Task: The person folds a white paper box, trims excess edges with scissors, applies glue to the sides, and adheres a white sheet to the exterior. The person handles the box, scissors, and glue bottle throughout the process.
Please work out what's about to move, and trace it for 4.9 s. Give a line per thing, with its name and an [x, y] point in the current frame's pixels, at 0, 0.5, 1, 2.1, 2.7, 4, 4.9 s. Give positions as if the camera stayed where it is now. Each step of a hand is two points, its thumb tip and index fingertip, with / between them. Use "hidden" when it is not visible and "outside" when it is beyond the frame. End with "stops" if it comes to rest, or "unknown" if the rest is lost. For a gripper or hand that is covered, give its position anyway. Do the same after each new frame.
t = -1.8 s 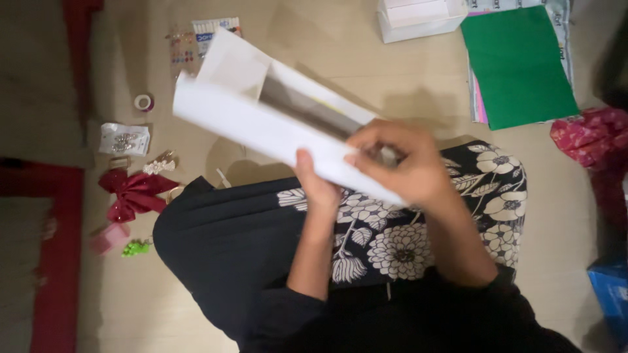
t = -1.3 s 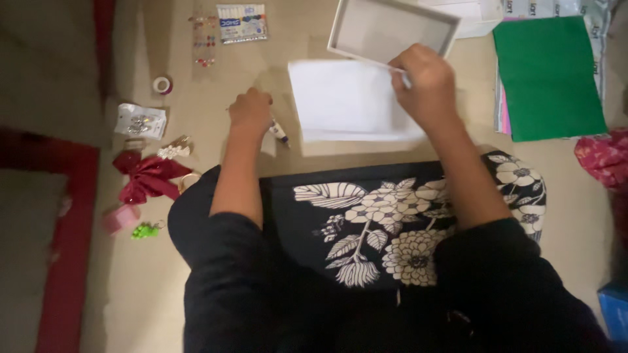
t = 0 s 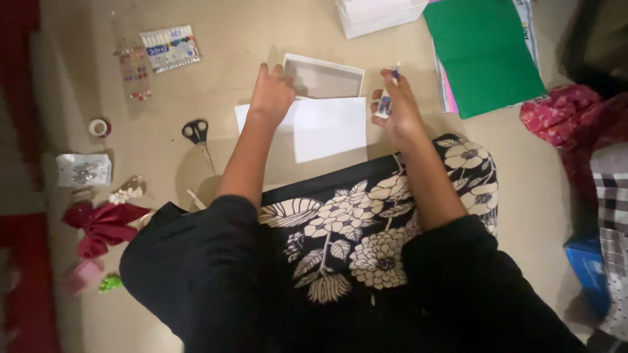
white open cardboard box: [324, 78] [322, 80] [291, 113] [296, 116] [295, 121] [262, 116] [266, 115]
white glue bottle with blue nozzle: [387, 98] [401, 83] [330, 136] [340, 131] [381, 95] [320, 156] [324, 166]
left hand: [280, 97]/[282, 98] [255, 108]/[259, 99] [191, 157]/[248, 152] [203, 138]/[248, 164] [208, 136]/[251, 163] [197, 153]/[251, 162] [196, 164]/[255, 157]
right hand: [387, 82]/[383, 74] [393, 88]/[399, 68] [322, 144]/[320, 125] [335, 132]/[334, 117] [368, 118]/[399, 89] [289, 164]/[304, 151] [293, 176]/[301, 164]

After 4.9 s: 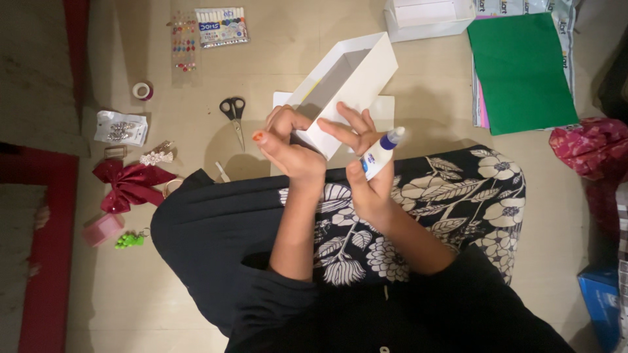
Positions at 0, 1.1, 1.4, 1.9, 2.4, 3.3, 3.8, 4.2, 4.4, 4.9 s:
white open cardboard box: [341, 93] [343, 101] [350, 107] [346, 105] [345, 103] [345, 103] [348, 104] [350, 104] [349, 104] [332, 98]
white glue bottle with blue nozzle: [380, 154] [375, 204] [370, 177] [384, 140] [461, 72] [389, 120] [421, 103] [451, 95] [456, 94] [443, 98]
left hand: [259, 133]/[308, 135] [223, 111]/[284, 124] [250, 115]/[300, 132] [245, 120]/[292, 136] [237, 116]/[286, 135] [234, 118]/[279, 138] [232, 124]/[281, 142] [229, 125]/[283, 144] [226, 126]/[281, 144] [197, 126]/[261, 142]
right hand: [352, 159]/[358, 149] [339, 195]/[354, 176] [343, 181]/[332, 141] [360, 141]/[353, 86] [436, 75]/[456, 64] [379, 118]/[392, 113] [412, 100]/[426, 97] [441, 87]/[454, 89] [445, 86]/[457, 92] [432, 92]/[447, 91]

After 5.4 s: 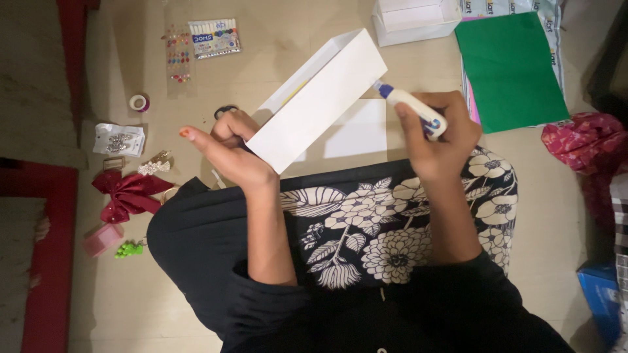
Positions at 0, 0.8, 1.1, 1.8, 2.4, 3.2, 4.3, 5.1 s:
white open cardboard box: [315, 98] [334, 107] [332, 110] [334, 106] [327, 102] [332, 109] [317, 99] [320, 98]
white glue bottle with blue nozzle: [414, 109] [341, 166] [356, 137] [435, 95] [459, 94] [451, 92] [346, 179] [447, 87]
left hand: [186, 137]/[250, 148] [217, 127]/[266, 148] [217, 126]/[266, 147] [206, 129]/[260, 149] [196, 130]/[255, 150] [206, 123]/[259, 151] [193, 131]/[245, 147] [191, 131]/[245, 146]
right hand: [403, 105]/[418, 102] [341, 173]/[325, 121] [356, 143]/[339, 98] [429, 99]/[463, 47] [461, 100]/[439, 86] [452, 96]/[462, 54] [337, 170]/[337, 164] [438, 91]/[464, 66]

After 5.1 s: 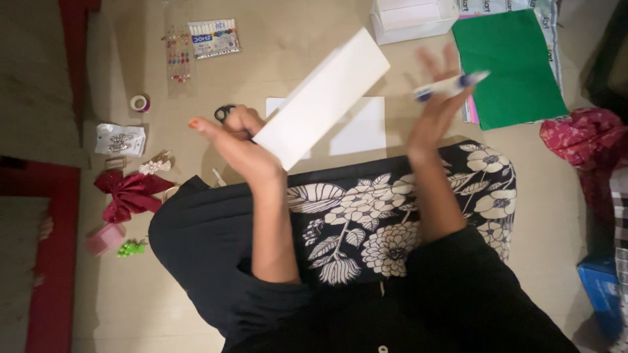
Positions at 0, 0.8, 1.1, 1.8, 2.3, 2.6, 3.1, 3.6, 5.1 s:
white open cardboard box: [321, 96] [298, 93] [296, 96] [317, 100] [300, 99] [269, 96] [292, 97] [307, 96] [312, 95]
white paper sheet: [345, 130] [345, 130] [372, 99] [381, 86] [388, 88] [384, 73] [348, 103] [284, 100] [284, 100]
white glue bottle with blue nozzle: [447, 86] [423, 102] hidden hidden hidden hidden [424, 100] stops
left hand: [193, 128]/[247, 144] [168, 132]/[230, 141] [176, 140]/[238, 137] [255, 146]/[290, 148] [262, 138]/[287, 145] [238, 136]/[263, 143] [292, 104]/[299, 105] [335, 106]/[324, 108] [275, 143]/[264, 131]
right hand: [438, 90]/[465, 65] [373, 111]/[391, 105] [413, 59]/[430, 46] [419, 70]/[427, 75] [420, 85]/[436, 91] [440, 88]/[462, 75] [394, 124]/[416, 102] [358, 139]/[372, 138] [313, 135]/[314, 136]

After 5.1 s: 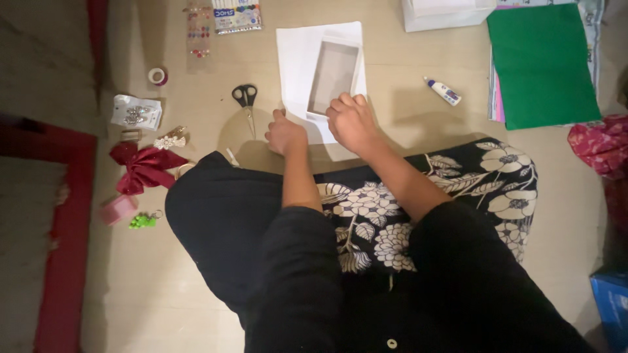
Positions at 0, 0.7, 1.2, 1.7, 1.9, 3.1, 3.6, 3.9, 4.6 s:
white open cardboard box: [334, 78] [332, 78] [331, 80] [344, 79] [347, 84] [340, 88] [342, 91] [344, 92] [346, 75]
white paper sheet: [297, 80] [297, 80] [297, 80] [297, 80] [297, 80] [297, 80] [372, 95] [376, 86] [342, 136]
left hand: [291, 127]/[281, 114] [296, 119]/[288, 115] [293, 122]/[287, 114] [304, 118]/[297, 100] [303, 119]/[297, 100] [323, 106]/[317, 99] [320, 106]/[316, 97] [321, 107]/[317, 98] [324, 93]/[322, 82]
right hand: [331, 120]/[332, 121] [334, 121]/[333, 119] [338, 120]/[336, 120] [355, 118]/[353, 118] [355, 123]/[353, 125] [374, 104]/[374, 108] [367, 124]/[377, 116] [364, 109]/[367, 108] [375, 84]/[384, 61]

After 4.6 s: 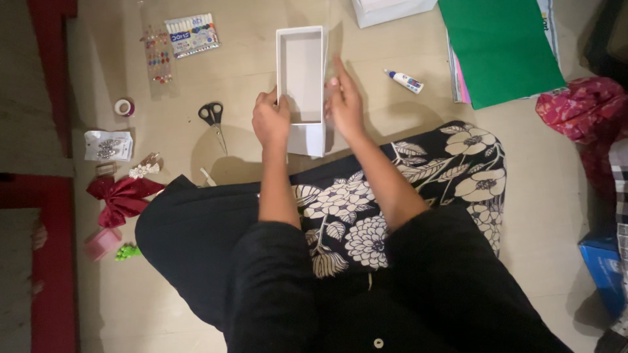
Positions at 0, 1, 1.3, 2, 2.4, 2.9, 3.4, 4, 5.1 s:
white open cardboard box: [301, 76] [295, 72] [273, 80] [268, 68] [266, 66] [264, 67] [263, 68] [283, 71] [306, 98]
white paper sheet: [309, 137] [327, 70] [307, 83] [299, 63] [299, 60] [297, 62] [298, 62] [349, 77] [332, 135]
left hand: [283, 98]/[280, 87] [298, 105]/[293, 77] [293, 95]/[297, 76] [290, 102]/[294, 79] [292, 100]/[295, 79] [293, 101]/[294, 79] [294, 101]/[294, 80] [296, 106]/[300, 82] [317, 118]/[322, 108]
right hand: [331, 81]/[337, 57] [336, 80]/[354, 39] [311, 99]/[328, 52] [308, 104]/[299, 70] [307, 105]/[297, 70] [308, 107]/[294, 74] [305, 107]/[293, 74] [344, 87]/[344, 57] [323, 114]/[337, 112]

